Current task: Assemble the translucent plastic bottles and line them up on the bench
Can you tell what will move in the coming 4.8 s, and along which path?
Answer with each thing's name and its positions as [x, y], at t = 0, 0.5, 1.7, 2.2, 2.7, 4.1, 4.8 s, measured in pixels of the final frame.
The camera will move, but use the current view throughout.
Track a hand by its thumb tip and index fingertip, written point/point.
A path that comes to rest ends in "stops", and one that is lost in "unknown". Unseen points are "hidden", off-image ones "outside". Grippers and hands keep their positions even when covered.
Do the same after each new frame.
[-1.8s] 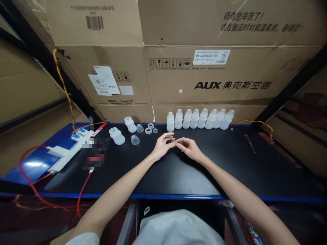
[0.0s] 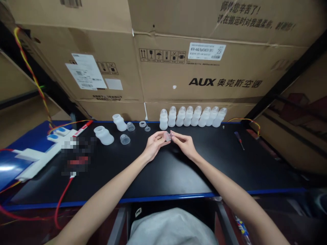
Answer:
clear silicone nipple: [171, 135] [168, 135] [172, 143] [173, 135] [179, 136] [170, 150] [178, 132]
translucent screw collar ring: [167, 137] [167, 135] [173, 144] [175, 136] [179, 137] [170, 151] [175, 134]
translucent plastic bottle body: [120, 122] [120, 122] [120, 122] [120, 122] [117, 120] [159, 140] [166, 141]
left hand: [166, 136]/[166, 133] [168, 138]/[167, 133] [173, 148]/[172, 138] [163, 138]/[165, 134] [130, 122]/[123, 115] [159, 138]/[161, 133] [173, 147]/[168, 136]
right hand: [170, 138]/[169, 134] [172, 137]/[165, 140] [176, 140]/[166, 146] [176, 134]/[175, 135] [171, 137]/[173, 131] [165, 158]/[170, 136] [178, 133]/[177, 131]

